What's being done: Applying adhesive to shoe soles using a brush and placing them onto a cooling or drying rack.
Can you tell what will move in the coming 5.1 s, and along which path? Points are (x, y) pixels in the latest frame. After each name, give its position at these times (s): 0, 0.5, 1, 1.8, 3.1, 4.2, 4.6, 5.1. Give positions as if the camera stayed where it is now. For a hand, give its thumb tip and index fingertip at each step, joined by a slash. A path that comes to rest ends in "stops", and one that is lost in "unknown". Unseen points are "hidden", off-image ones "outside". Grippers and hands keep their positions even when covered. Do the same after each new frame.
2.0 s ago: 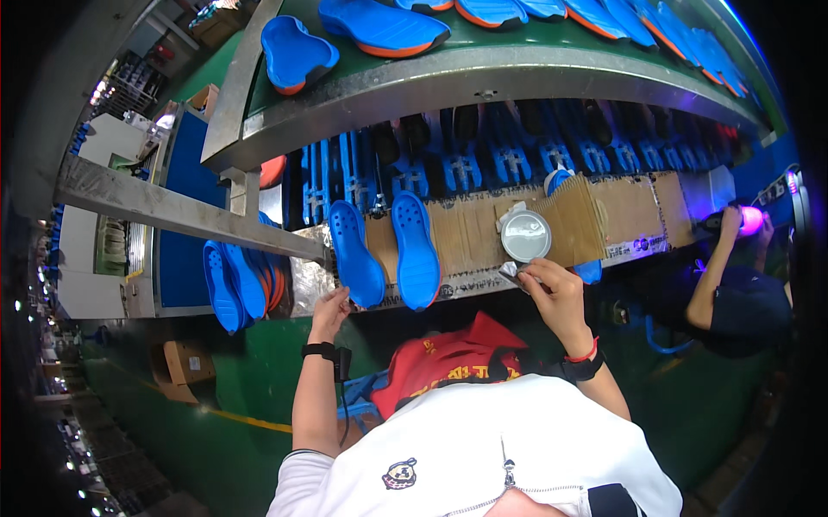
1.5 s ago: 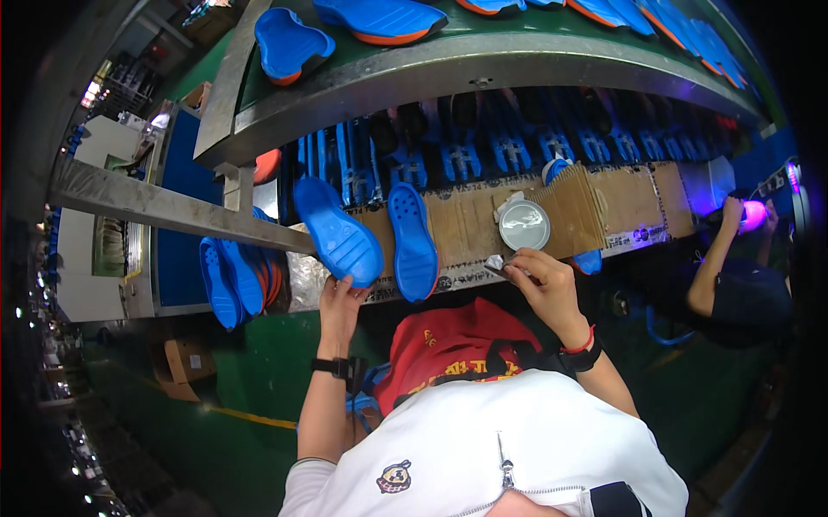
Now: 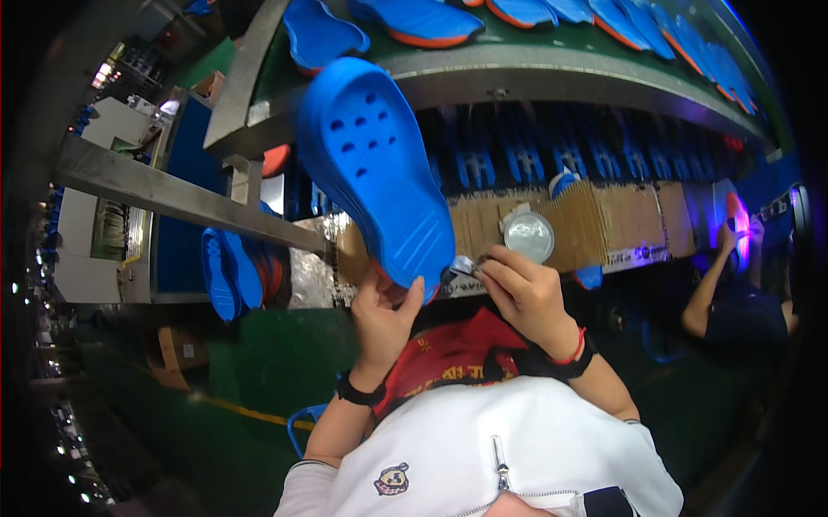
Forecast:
small adhesive brush: (466, 268) (504, 262) (486, 266) (461, 270) (527, 248) (518, 265) (511, 271) (525, 259)
blue shoe sole: (378, 178) (258, 66) (299, 45) stops
blue shoe sole: hidden hidden hidden (256, 267) (454, 237) (459, 163) stops
left hand: (419, 281)/(394, 250) (245, 95)/(251, 94) (289, 246)/(272, 251) (269, 296)/(277, 293) (459, 283)/(445, 279) (478, 262)/(451, 221) (478, 263)/(452, 223) (482, 264)/(453, 228)
right hand: (484, 278)/(487, 267) (519, 270)/(525, 264) (504, 271)/(506, 266) (477, 272)/(480, 267) (531, 251)/(533, 249) (535, 273)/(540, 265) (527, 279)/(532, 269) (543, 269)/(548, 262)

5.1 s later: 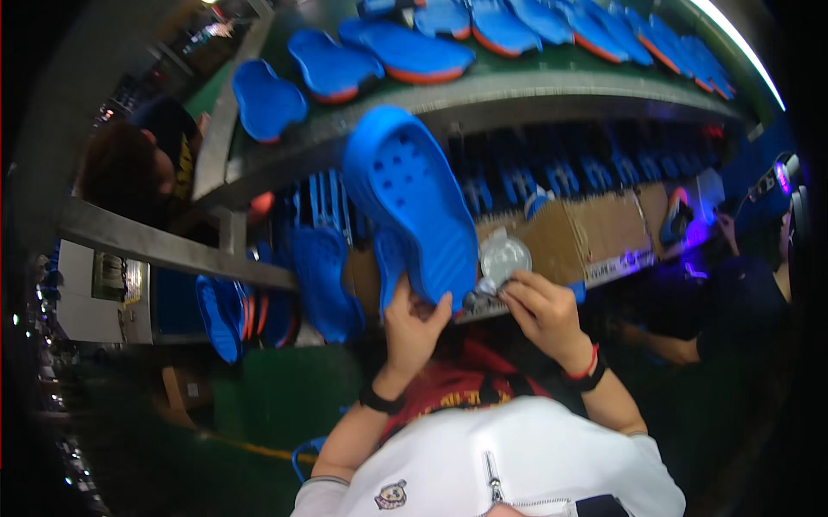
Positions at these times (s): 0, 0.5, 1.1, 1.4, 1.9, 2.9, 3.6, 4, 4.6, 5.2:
small adhesive brush: (490, 288) (526, 292) (505, 305) (489, 307) (485, 309) (435, 311) (479, 284) (492, 296) (509, 277) (503, 275)
blue shoe sole: (414, 207) (352, 24) (333, 6) stops
blue shoe sole: (326, 282) (326, 282) (326, 282) (326, 282) (318, 280) (350, 218) (329, 190) (236, 120) (253, 107) (253, 107)
blue shoe sole: hidden (434, 259) (434, 259) (434, 259) (434, 259) (434, 259) (434, 259) (434, 259) (434, 259) (416, 254)
left hand: (450, 296)/(420, 264) (333, 49)/(351, 47) (328, 307)/(292, 299) (317, 319)/(306, 317) (304, 321)/(295, 310) (405, 307)/(361, 284) (372, 276)/(324, 248) (229, 145)/(232, 145) (414, 292)/(399, 277) (417, 310)/(408, 284)
right hand: (510, 296)/(513, 288) (544, 293)/(548, 286) (522, 308)/(525, 302) (506, 311)/(509, 304) (500, 312)/(504, 305) (455, 317)/(457, 306) (497, 294)/(501, 286) (510, 299)/(514, 292) (516, 277)/(518, 274) (505, 276)/(509, 274)

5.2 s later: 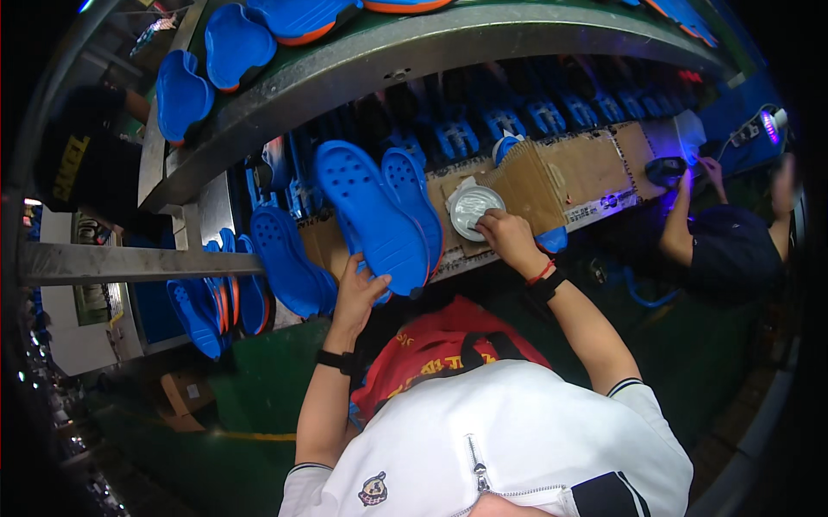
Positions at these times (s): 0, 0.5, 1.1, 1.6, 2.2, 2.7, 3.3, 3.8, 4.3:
small adhesive brush: (476, 226) (474, 233) (445, 262) (479, 238) (489, 238) (481, 255) (420, 274) (413, 275) (434, 257)
blue shoe sole: (352, 239) (352, 239) (352, 239) (352, 239) (352, 239) (367, 245) (320, 199) (317, 184) (320, 181)
blue shoe sole: (373, 217) (344, 180) (355, 170) (358, 155) outside hidden hidden hidden hidden
left hand: (388, 275)/(375, 248) (399, 260)/(364, 224) (409, 262)/(371, 221) (404, 249)/(360, 212) (245, 22)/(266, 8) (370, 285)/(350, 281) (381, 275)/(348, 243) (384, 270)/(346, 240) (385, 269)/(345, 236)
right hand: (479, 227)/(483, 225) (494, 239)/(497, 232) (466, 269)/(468, 257) (496, 246)/(500, 237) (506, 244)/(510, 237) (498, 258)/(502, 252) (445, 279)/(447, 268) (435, 281)/(437, 269) (458, 264)/(458, 254)

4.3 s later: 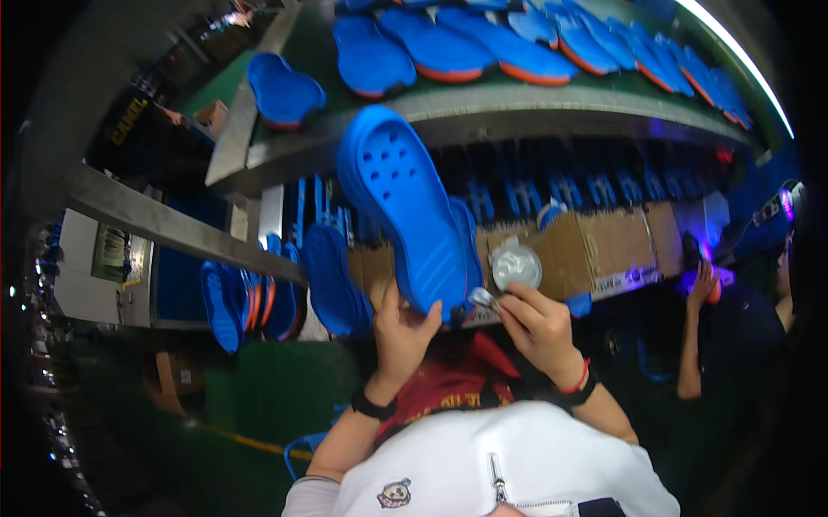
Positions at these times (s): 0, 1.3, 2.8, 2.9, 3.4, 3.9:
small adhesive brush: (484, 299) (515, 289) (484, 298) (481, 299) (495, 286) (521, 290)
blue shoe sole: (331, 279) (330, 279) (417, 206) (417, 206) (422, 207) (347, 79)
left hand: (438, 301)/(407, 265) (323, 319)/(320, 309) (451, 290)/(434, 271) (450, 291)/(434, 271) (451, 289)/(434, 270) (339, 119)/(341, 119)
right hand: (503, 308)/(506, 298) (522, 293)/(524, 290) (501, 306)/(506, 297) (500, 307)/(504, 297) (513, 296)/(516, 289) (533, 294)/(538, 288)

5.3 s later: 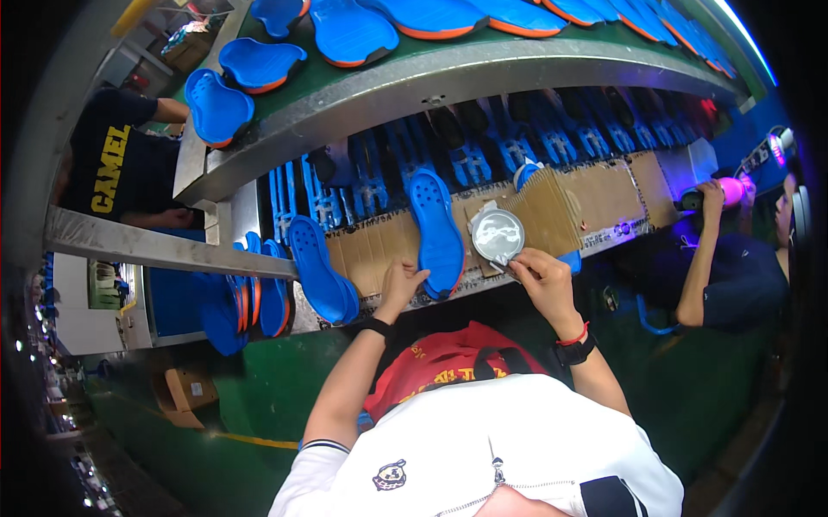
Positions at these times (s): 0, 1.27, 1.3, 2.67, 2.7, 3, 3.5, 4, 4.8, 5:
small adhesive brush: (502, 265) (451, 280) (451, 280) (501, 265) (499, 267) (497, 271) (479, 278) (461, 285) (440, 283) (444, 280)
blue shoe sole: (437, 230) (372, 193) (371, 192) (225, 13) stops
blue shoe sole: (320, 269) (320, 269) (320, 269) (320, 269) (320, 269) (320, 269) (320, 271) (334, 239) (357, 201) (359, 204)
left hand: (427, 270)/(410, 262) (421, 280)/(382, 252) (421, 280)/(382, 252) (248, 33)/(266, 27) (260, 51)/(273, 41) (329, 271)/(304, 263) (324, 309)/(304, 304) (386, 298)/(359, 271) (406, 282)/(386, 267) (407, 285)/(386, 269)
right hand: (516, 265)/(519, 259) (472, 288)/(474, 278) (471, 289)/(472, 279) (519, 266)/(523, 259) (517, 267)/(521, 261) (514, 277)/(517, 271) (493, 283)/(496, 276) (481, 289)/(484, 281) (460, 287)/(462, 278) (465, 284)/(466, 276)

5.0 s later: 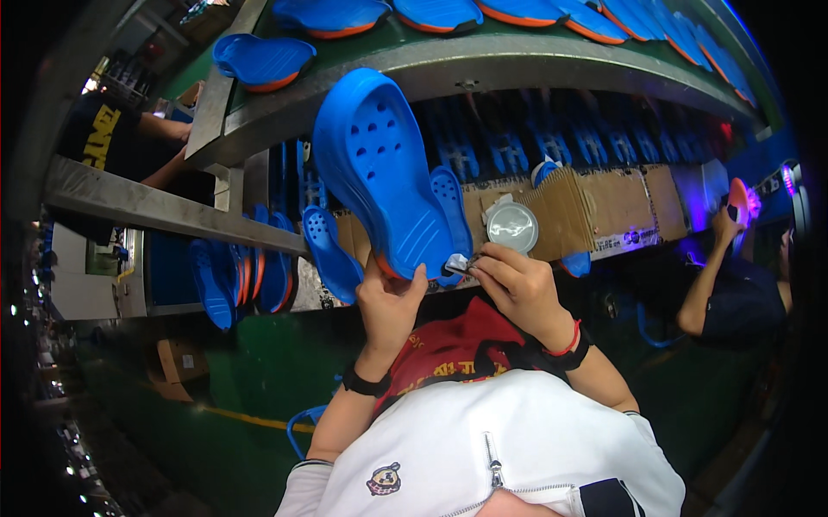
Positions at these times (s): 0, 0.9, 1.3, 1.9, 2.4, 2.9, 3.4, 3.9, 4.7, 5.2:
small adhesive brush: (459, 265) (508, 262) (520, 240) (508, 240) (510, 237) (486, 257) (475, 261) (496, 245) (511, 252) (486, 265)
blue shoe sole: (384, 176) (228, 72) (234, 82) stops
blue shoe sole: (452, 213) (452, 213) (452, 213) (449, 228) (419, 208) (418, 164) (411, 159) (410, 157) hidden hidden
left hand: (421, 267)/(401, 248) (226, 89)/(224, 92) (360, 186)/(343, 170) (438, 267)/(420, 253) (429, 269)/(423, 245) (445, 252)/(427, 222) (442, 252)/(422, 222) (441, 251)/(409, 219) (308, 172)/(315, 156) (232, 310)/(256, 303)
right hand: (481, 271)/(483, 262) (527, 267)/(530, 262) (528, 244)/(530, 241) (510, 243)/(514, 242) (517, 241)/(519, 239) (504, 267)/(508, 257) (492, 270)/(497, 260) (514, 256)/(517, 247) (522, 259)/(527, 254) (504, 267)/(508, 259)

